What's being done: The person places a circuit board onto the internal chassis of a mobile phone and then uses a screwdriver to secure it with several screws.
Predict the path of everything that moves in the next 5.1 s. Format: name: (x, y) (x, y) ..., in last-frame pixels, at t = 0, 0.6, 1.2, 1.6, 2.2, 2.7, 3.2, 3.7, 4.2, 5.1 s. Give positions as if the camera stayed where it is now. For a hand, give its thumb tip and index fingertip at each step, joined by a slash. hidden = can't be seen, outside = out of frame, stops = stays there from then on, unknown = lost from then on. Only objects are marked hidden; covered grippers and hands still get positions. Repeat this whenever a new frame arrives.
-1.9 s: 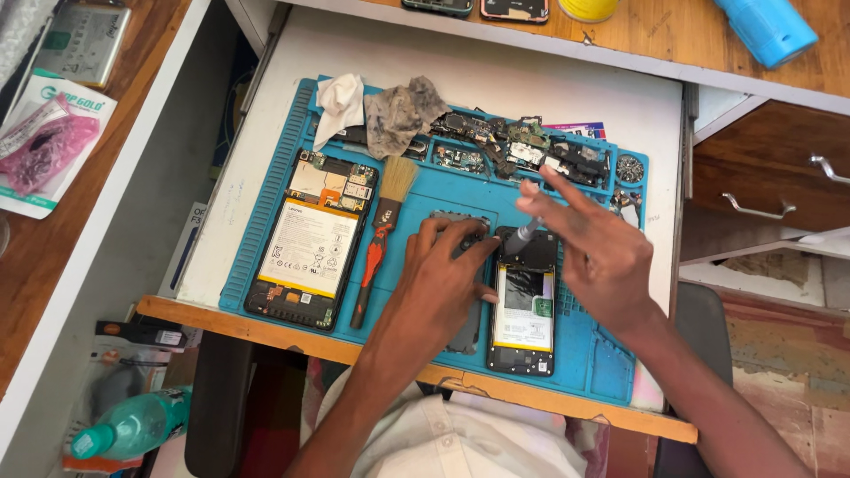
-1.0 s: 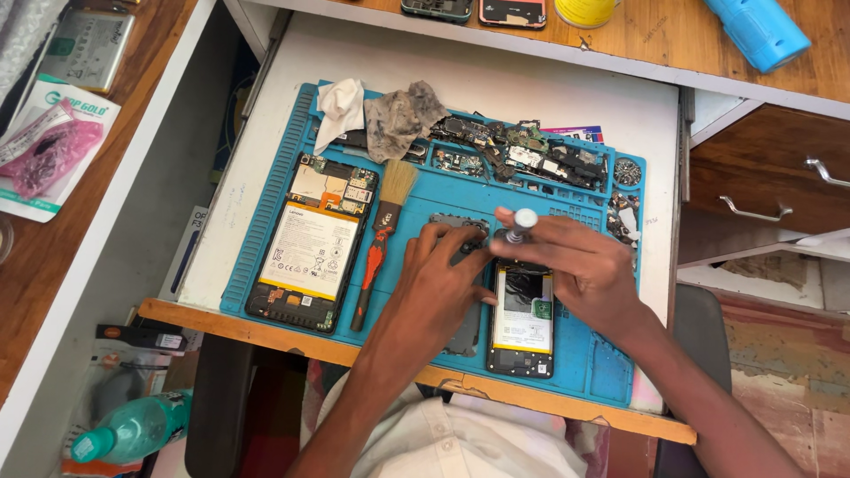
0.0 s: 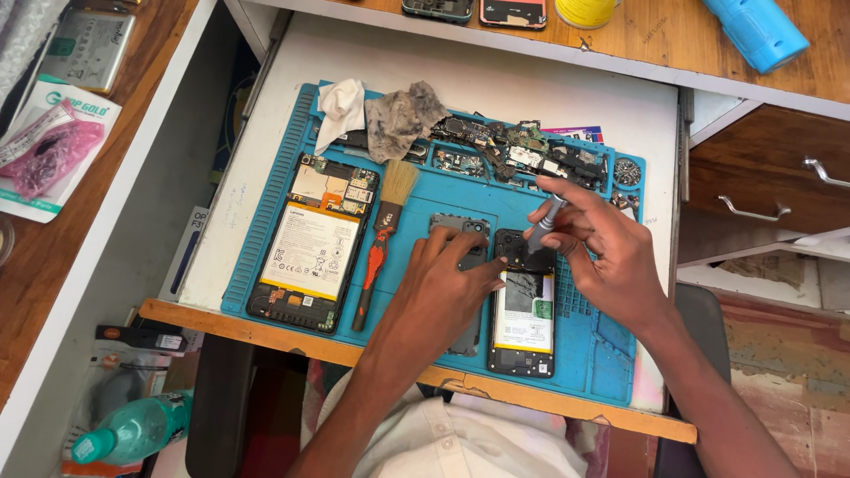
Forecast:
small grey precision screwdriver: (543, 226) (542, 245) (550, 254) (553, 249) (560, 238) (582, 252) (535, 277) (601, 256) (614, 295) (576, 312)
open black phone with green-stickered battery: (523, 304) (523, 304) (523, 304) (523, 304) (523, 304) (523, 304) (523, 300) (529, 267) stops
left hand: (496, 290)/(504, 263) (495, 292)/(498, 269) (497, 293)/(494, 272) (499, 294)/(493, 274) (509, 295)/(502, 251) (471, 253)/(459, 248) (472, 264)/(450, 247) (484, 276)/(462, 239) (518, 349)/(527, 295) (519, 349)/(525, 293)
right hand: (557, 237)/(544, 180) (575, 234)/(539, 215) (579, 235)/(554, 221) (574, 242)/(559, 219) (559, 253)/(583, 183) (544, 293)/(545, 211) (528, 381)/(489, 292) (568, 289)/(557, 216) (594, 298)/(633, 255) (610, 323)/(583, 274)

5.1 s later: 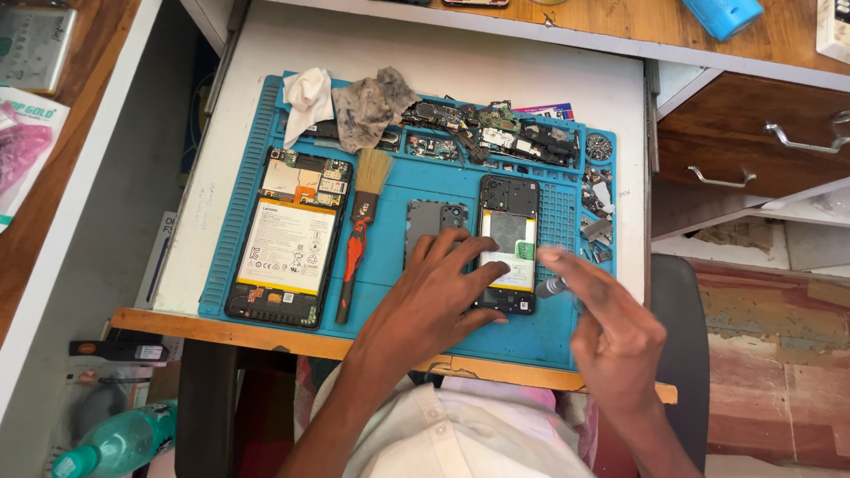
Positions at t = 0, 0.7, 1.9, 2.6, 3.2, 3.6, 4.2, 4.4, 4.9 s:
small grey precision screwdriver: (554, 285) (560, 289) (563, 287) (583, 277) (568, 282) (558, 301) (554, 307) (552, 300) (550, 301)
left hand: (501, 327)/(504, 271) (501, 327)/(504, 274) (511, 320)/(510, 281) (537, 316)/(525, 308) (444, 262)/(430, 257) (444, 260)/(429, 253) (433, 241)/(420, 237) stops
right hand: (588, 294)/(558, 247) (602, 295)/(568, 248) (602, 293)/(573, 249) (588, 284)/(619, 231) (570, 289)/(578, 238) (541, 311)/(555, 278) (555, 316)/(543, 294) (576, 304)/(552, 277) (567, 312)/(550, 282)

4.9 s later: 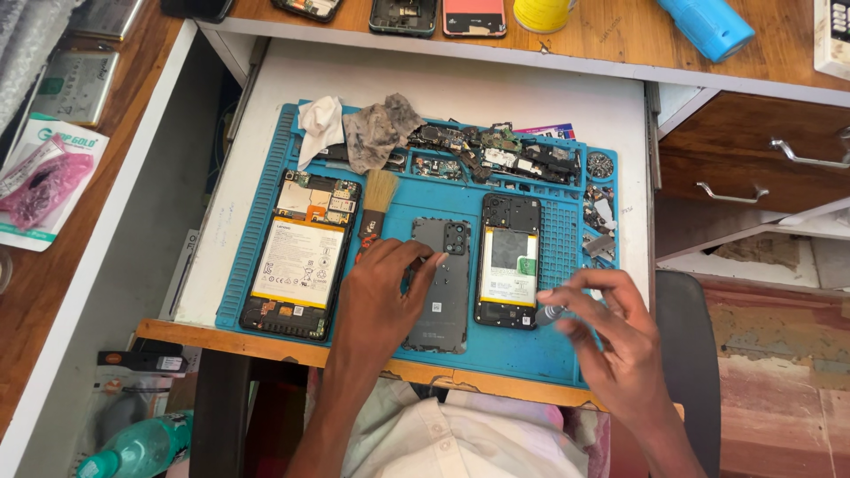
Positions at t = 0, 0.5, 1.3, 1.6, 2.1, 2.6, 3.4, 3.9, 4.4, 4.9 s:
small grey precision screwdriver: (550, 313) (548, 319) (551, 312) (551, 314) (547, 315) (547, 317) (575, 304) (568, 290) (570, 291) (570, 298)
left hand: (437, 262)/(428, 255) (440, 268)/(430, 261) (442, 271)/(433, 262) (449, 275)/(441, 266) (453, 280)/(443, 274) (460, 287)/(452, 281) (525, 334)/(516, 332) (527, 342)/(524, 320) stops
right hand: (569, 325)/(548, 295) (569, 324)/(546, 297) (586, 321)/(556, 289) (584, 316)/(552, 285) (579, 317)/(551, 281) (576, 314)/(547, 284) (571, 305)/(606, 255) (558, 299)/(582, 242) (564, 304)/(579, 247) (566, 304)/(589, 249)

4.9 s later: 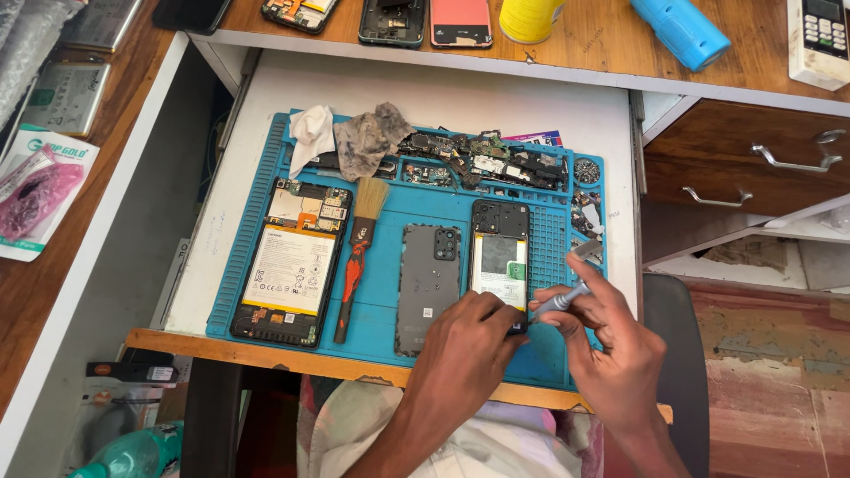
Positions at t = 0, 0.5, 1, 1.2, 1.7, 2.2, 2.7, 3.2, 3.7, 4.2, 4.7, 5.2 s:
small grey precision screwdriver: (558, 303) (550, 305) (543, 304) (539, 307) (537, 309) (537, 311) (538, 310) (535, 312) (551, 305) (554, 302) (549, 319) (529, 312)
left hand: (519, 342)/(515, 328) (439, 283)/(433, 278) (440, 283)/(428, 284) (439, 282)/(425, 285) (438, 283)/(424, 284) (430, 278)/(424, 274) (478, 315)/(485, 295) (514, 334)/(508, 324) (519, 346)/(506, 314) (508, 339)/(498, 326) (501, 334)/(499, 330) (437, 288)/(432, 282)
right hand: (554, 309)/(576, 254) (548, 310)/(565, 258) (536, 310)/(550, 261) (531, 316)/(547, 275) (563, 315)/(539, 283) (570, 315)/(543, 275) (558, 314)/(542, 279) (575, 313)/(543, 277) (557, 311)/(564, 263) (559, 306)/(570, 258) (558, 315)/(572, 269) (532, 318)/(532, 279)

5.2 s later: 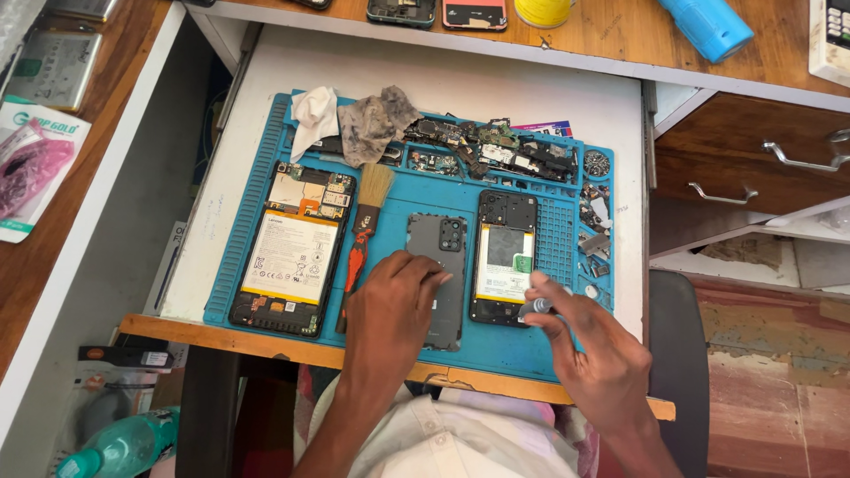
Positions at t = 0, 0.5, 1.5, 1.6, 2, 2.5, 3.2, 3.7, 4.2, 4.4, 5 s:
small grey precision screwdriver: (537, 307) (534, 310) (536, 315) (541, 312) (539, 310) (541, 310) (570, 306) (540, 303) (529, 316) stops
left hand: (442, 279)/(436, 273) (441, 280)/(434, 275) (500, 327)/(490, 316) (513, 334)/(500, 325) (511, 332)/(502, 322) (512, 336)/(504, 321) (500, 335)/(516, 324) (447, 278)/(440, 277) (444, 276)/(435, 275) (449, 277)/(441, 273) (478, 302)/(467, 290)
right hand: (538, 313)/(541, 273) (553, 324)/(536, 285) (586, 316)/(546, 278) (563, 317)/(548, 281) (561, 311)/(552, 278) (579, 314)/(553, 272) (576, 305)/(606, 257) (542, 309)/(548, 258) (518, 325)/(529, 280) (558, 318)/(533, 290) (550, 323)/(532, 281)

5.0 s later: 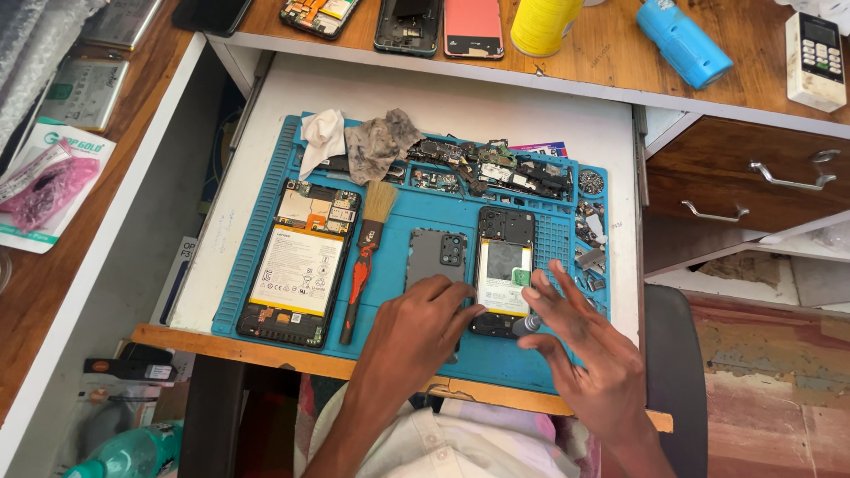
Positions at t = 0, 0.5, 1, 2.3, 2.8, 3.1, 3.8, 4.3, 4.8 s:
small grey precision screwdriver: (529, 324) (529, 325) (531, 325) (527, 329) (528, 329) (536, 330) (535, 317) (525, 320) (511, 327)
left hand: (479, 311)/(468, 299) (481, 315)/(471, 304) (484, 317)/(470, 309) (498, 344)/(510, 332) (498, 343)/(505, 336) (497, 346)/(498, 347) (435, 295)/(424, 291) (462, 314)/(456, 307) (495, 345)/(485, 332)
right hand: (549, 331)/(530, 290) (568, 327)/(533, 288) (550, 331)/(531, 292) (562, 331)/(529, 299) (535, 332)/(530, 297) (546, 330)/(549, 300) (539, 325)/(551, 277) (526, 328)/(528, 284) (532, 339)/(512, 301)

